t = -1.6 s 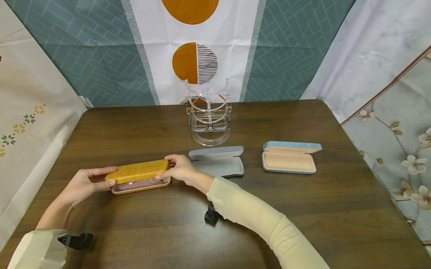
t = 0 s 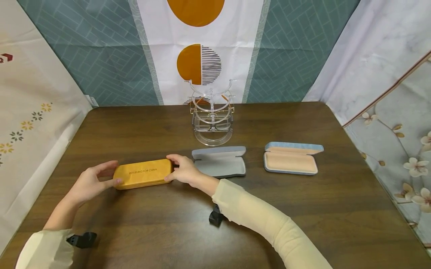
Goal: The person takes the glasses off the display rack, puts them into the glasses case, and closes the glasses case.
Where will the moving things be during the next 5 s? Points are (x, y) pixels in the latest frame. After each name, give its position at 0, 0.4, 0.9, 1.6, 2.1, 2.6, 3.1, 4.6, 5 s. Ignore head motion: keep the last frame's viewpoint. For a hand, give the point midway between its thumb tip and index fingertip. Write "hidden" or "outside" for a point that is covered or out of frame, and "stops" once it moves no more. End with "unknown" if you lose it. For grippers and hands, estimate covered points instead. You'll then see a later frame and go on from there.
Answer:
left hand: (118, 171) (122, 162) (138, 159) (154, 160) (166, 156) (177, 150) (181, 140) (183, 109) (184, 107)
right hand: (163, 168) (164, 165) (172, 162) (186, 160) (199, 154) (211, 149) (222, 137) (233, 109) (231, 107)

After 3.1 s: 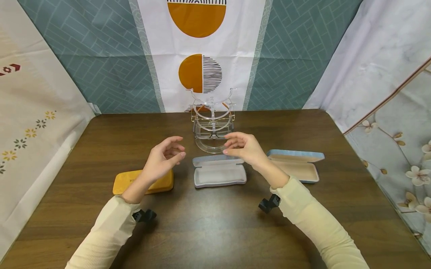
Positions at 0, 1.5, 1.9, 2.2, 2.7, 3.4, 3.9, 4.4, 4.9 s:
gold wire-frame glasses: (213, 120) (213, 120) (213, 120) (212, 120) (213, 121) (212, 122) (212, 126) (212, 131) (212, 134)
left hand: (182, 147) (184, 116) (186, 114) (190, 115) (190, 114) (189, 116) (188, 119) (186, 122) (186, 126)
right hand: (223, 144) (234, 116) (232, 114) (231, 113) (233, 113) (232, 115) (234, 117) (234, 120) (235, 123)

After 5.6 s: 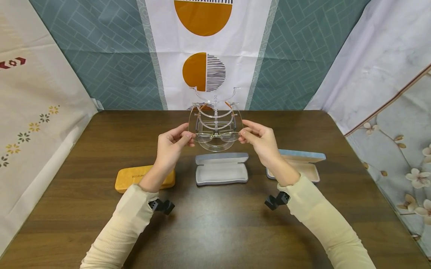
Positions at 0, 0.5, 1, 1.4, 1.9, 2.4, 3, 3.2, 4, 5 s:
gold wire-frame glasses: (217, 137) (217, 142) (218, 147) (218, 152) (219, 157) stops
left hand: (188, 129) (188, 134) (188, 139) (188, 144) (189, 149) (192, 154) (193, 157) stops
right hand: (240, 126) (242, 131) (243, 136) (245, 140) (245, 145) (245, 148) unknown

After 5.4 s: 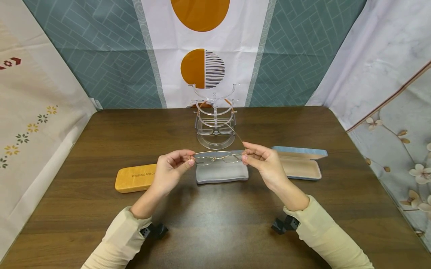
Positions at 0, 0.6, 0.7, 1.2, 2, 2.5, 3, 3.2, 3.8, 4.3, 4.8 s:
left hand: (192, 158) (191, 158) (191, 159) (192, 159) (192, 158) (192, 159) (193, 159) (193, 159) (194, 158) (199, 164) (200, 168)
right hand: (241, 150) (240, 151) (240, 151) (237, 151) (236, 153) (237, 154) (239, 155) (238, 156) (238, 158) stops

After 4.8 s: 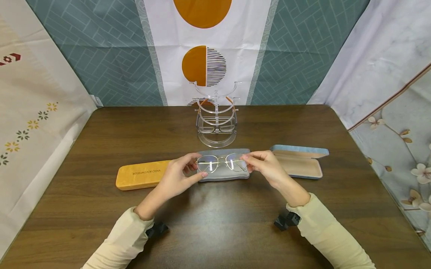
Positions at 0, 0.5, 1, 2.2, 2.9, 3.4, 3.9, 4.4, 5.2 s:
left hand: (202, 166) (202, 167) (202, 168) (202, 172) (203, 172) (202, 169) (202, 169) (197, 167) (191, 154)
right hand: (239, 159) (240, 161) (238, 167) (238, 171) (238, 170) (239, 170) (240, 170) (245, 169) (250, 156)

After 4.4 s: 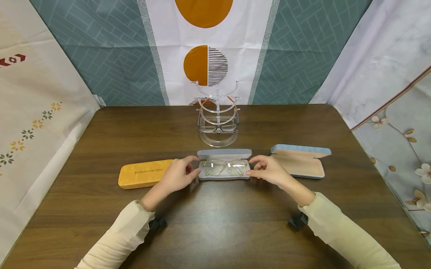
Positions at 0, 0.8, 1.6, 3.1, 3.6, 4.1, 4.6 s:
left hand: (198, 166) (193, 153) (200, 150) (204, 154) (204, 156) stops
right hand: (247, 168) (252, 155) (244, 149) (242, 153) (242, 154) (242, 156) (243, 158)

